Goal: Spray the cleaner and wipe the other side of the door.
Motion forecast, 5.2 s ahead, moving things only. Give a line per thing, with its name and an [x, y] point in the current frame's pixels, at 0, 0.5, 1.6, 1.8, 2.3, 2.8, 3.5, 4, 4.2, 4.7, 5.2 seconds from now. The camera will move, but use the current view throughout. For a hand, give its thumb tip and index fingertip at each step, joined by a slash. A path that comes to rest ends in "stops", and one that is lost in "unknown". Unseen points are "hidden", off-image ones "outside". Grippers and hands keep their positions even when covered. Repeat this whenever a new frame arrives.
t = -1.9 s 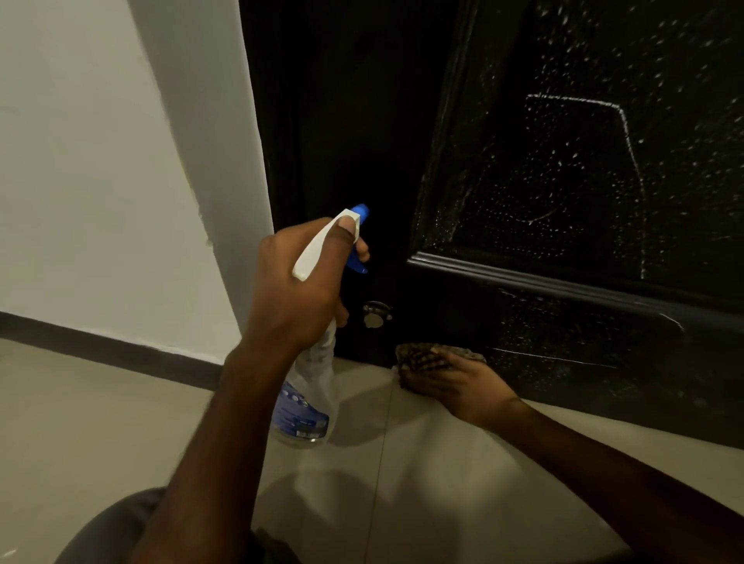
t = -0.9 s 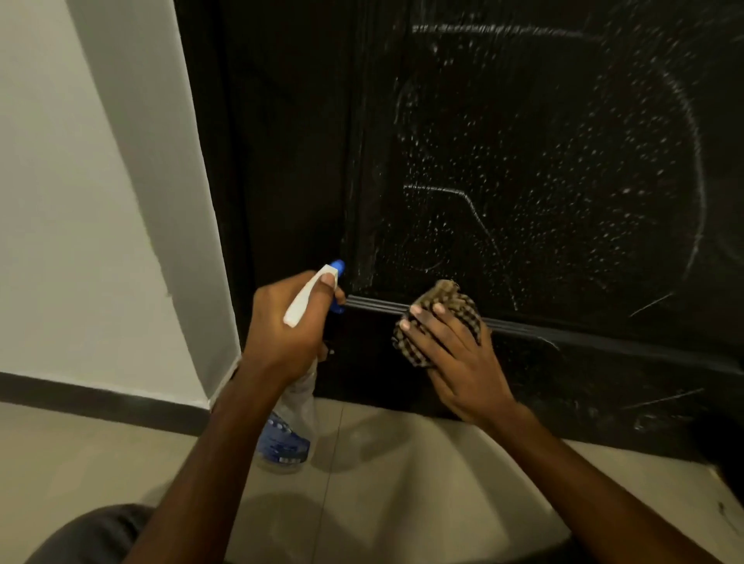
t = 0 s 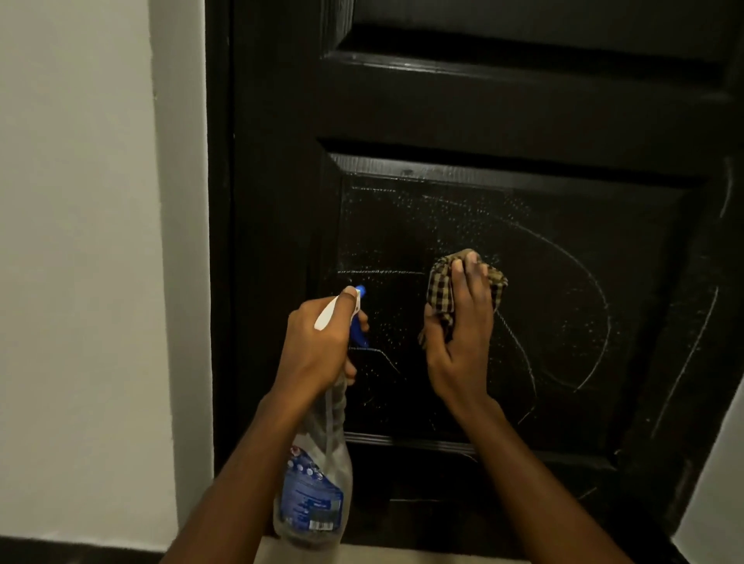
clear spray bottle with blue label: [323, 430] [313, 357] [268, 340] [277, 343] [321, 339] [433, 346] [432, 337] [458, 348] [486, 357] [536, 384] [545, 404]
checkered cloth: [463, 288] [473, 226] [358, 246] [432, 234] [427, 264] [607, 269] [630, 228] [579, 243] [639, 227] [672, 241] [654, 350]
left hand: [349, 287]/[367, 323] [341, 226]/[353, 263] [276, 212]/[299, 245] [291, 217]/[312, 250] [335, 217]/[355, 250] [478, 226]/[484, 262] [464, 220]/[472, 253] [491, 234]/[500, 268] [528, 248]/[534, 281] [589, 284]/[591, 319] [600, 302]/[601, 336]
right hand: [432, 307]/[462, 260] [436, 243]/[473, 196] [337, 279]/[325, 243] [405, 263]/[404, 223] [409, 296]/[397, 265] [584, 275]/[617, 251] [587, 239]/[624, 204] [557, 274]/[556, 236] [605, 248]/[623, 209] [667, 250]/[673, 218] [661, 341]/[646, 324]

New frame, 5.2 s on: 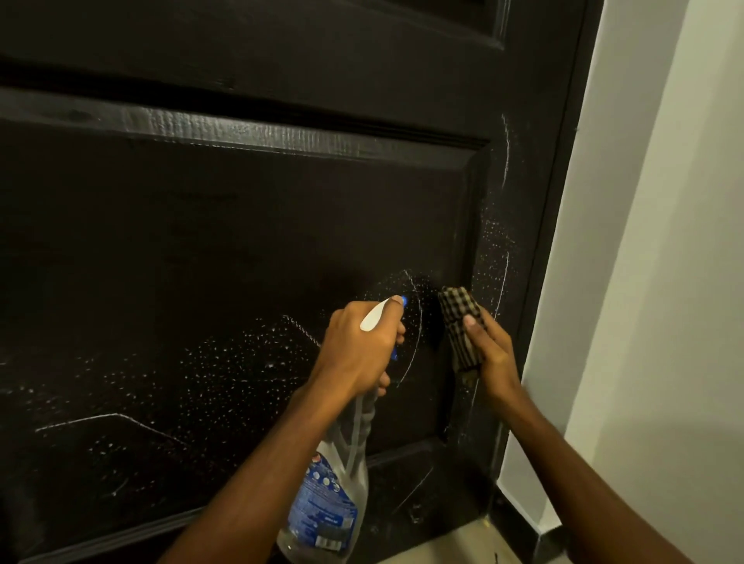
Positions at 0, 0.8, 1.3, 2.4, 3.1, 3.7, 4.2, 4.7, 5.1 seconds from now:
clear spray bottle with blue label: [345, 440] [297, 455] [265, 471] [272, 502] [257, 495] [189, 501] [166, 527] [101, 548] [121, 537]
checkered cloth: [462, 329] [426, 321] [423, 267] [414, 266] [406, 275] [362, 286] [401, 273] [349, 353] [302, 316]
left hand: [396, 292]/[404, 332] [339, 304]/[351, 341] [319, 314]/[333, 355] [319, 331]/[331, 371] [299, 330]/[311, 368] [239, 322]/[259, 362] [233, 333]/[246, 376] [172, 342]/[193, 387] [186, 341]/[207, 380]
right hand: [466, 319]/[454, 299] [390, 338]/[415, 301] [383, 276]/[417, 241] [370, 275]/[402, 234] [367, 284]/[397, 247] [321, 305]/[344, 260] [361, 280]/[393, 246] [325, 388]/[321, 341] [275, 356]/[271, 305]

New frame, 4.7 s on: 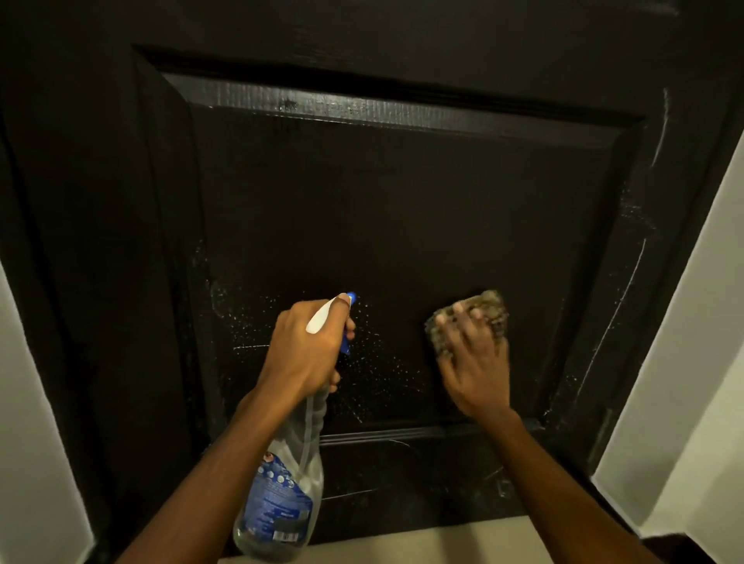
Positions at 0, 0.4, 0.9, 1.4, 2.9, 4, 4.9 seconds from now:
clear spray bottle with blue label: [298, 435] [310, 430] [373, 429] [309, 467] [141, 488] [82, 477] [52, 506]
checkered cloth: [467, 323] [430, 284] [531, 315] [473, 297] [337, 252] [242, 207] [238, 309]
left hand: [343, 291]/[354, 329] [352, 292]/[363, 326] [408, 301]/[418, 334] [343, 325]/[355, 361] [173, 332]/[195, 367] [101, 311]/[137, 343] [59, 338]/[93, 357]
right hand: [440, 353]/[444, 308] [403, 317]/[406, 271] [491, 316]/[523, 290] [435, 306]/[461, 272] [293, 274]/[313, 223] [206, 244]/[201, 183] [216, 355]/[187, 312]

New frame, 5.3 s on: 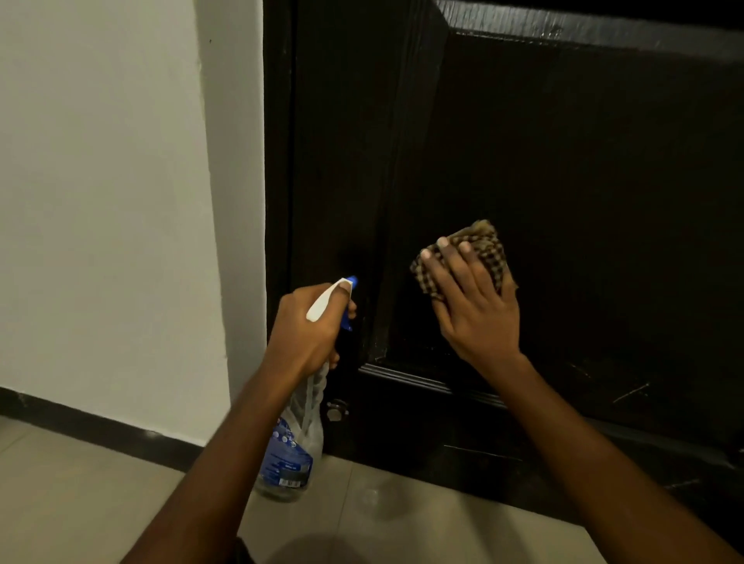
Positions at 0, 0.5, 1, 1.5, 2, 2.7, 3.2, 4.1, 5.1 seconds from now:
clear spray bottle with blue label: [302, 401] [299, 425] [307, 426] [319, 427] [346, 431] [457, 469] [481, 482] [512, 487] [525, 461]
checkered cloth: [462, 262] [438, 267] [416, 341] [430, 352] [456, 352] [676, 400] [681, 380] [674, 372] [672, 414]
left hand: [340, 281]/[351, 307] [334, 313]/[341, 335] [330, 327]/[341, 345] [342, 329]/[355, 346] [379, 332]/[390, 355] [524, 368]/[524, 397] [536, 377]/[539, 407] [582, 384]/[580, 416] [581, 361]/[580, 387]
right hand: [439, 292]/[434, 248] [398, 286]/[413, 243] [405, 364]/[389, 331] [426, 380]/[402, 350] [442, 381]/[426, 348] [643, 400]/[694, 381] [630, 356]/[686, 353] [613, 362]/[671, 339] [620, 411]/[668, 387]

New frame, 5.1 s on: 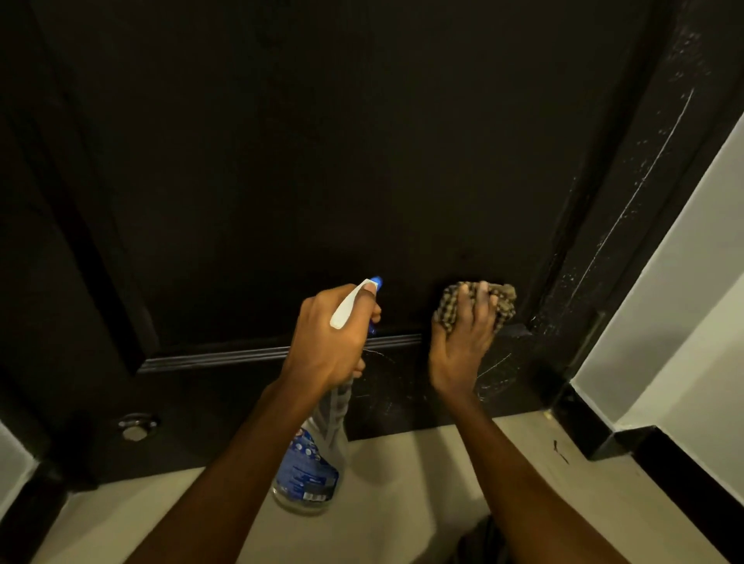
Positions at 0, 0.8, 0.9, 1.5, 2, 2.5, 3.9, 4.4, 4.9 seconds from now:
clear spray bottle with blue label: [328, 413] [250, 453] [236, 452] [181, 458] [155, 460] [165, 452] [374, 320] [550, 196] [513, 107]
checkered cloth: [475, 307] [448, 272] [381, 278] [360, 290] [334, 270] [395, 232] [609, 183] outside outside
left hand: [367, 282]/[377, 310] [288, 321]/[300, 348] [266, 323]/[283, 346] [201, 325]/[227, 347] [172, 326]/[203, 348] [188, 312]/[215, 334] [433, 164]/[444, 212] outside/[663, 47] outside
right hand: [437, 318]/[469, 282] [405, 268]/[447, 240] [335, 296]/[359, 253] [313, 302]/[341, 261] [291, 294]/[304, 242] [348, 246]/[383, 199] [591, 181]/[638, 157] outside outside

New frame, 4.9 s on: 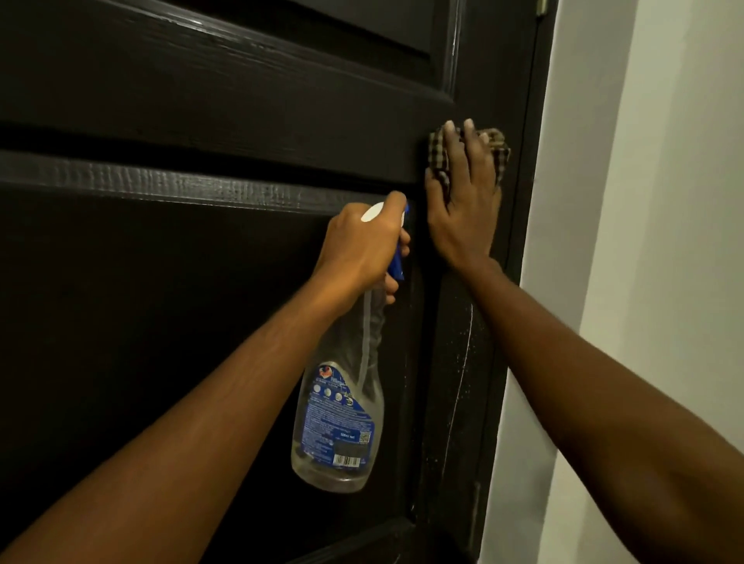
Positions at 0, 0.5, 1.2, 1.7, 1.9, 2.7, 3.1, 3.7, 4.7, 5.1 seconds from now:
clear spray bottle with blue label: [352, 355] [330, 387] [331, 475] [323, 538] [317, 530] [312, 548] outside outside outside outside
checkered cloth: [467, 158] [500, 270] [482, 354] [470, 454] [459, 370] [439, 347] [477, 511] [467, 555] [459, 519] hidden
left hand: [400, 193]/[409, 239] [378, 226]/[389, 268] [380, 329]/[390, 368] [370, 402]/[381, 436] [362, 392]/[375, 425] [353, 406]/[368, 439] [411, 467]/[415, 499] [407, 499]/[407, 534] [396, 525]/[398, 562] outside
right hand: [435, 175]/[462, 129] [478, 245]/[511, 237] [461, 338]/[495, 327] [458, 432]/[489, 427] [431, 366]/[463, 341] [403, 360]/[429, 324] [465, 497]/[492, 492] [458, 528]/[487, 526] [440, 510]/[472, 491] unknown

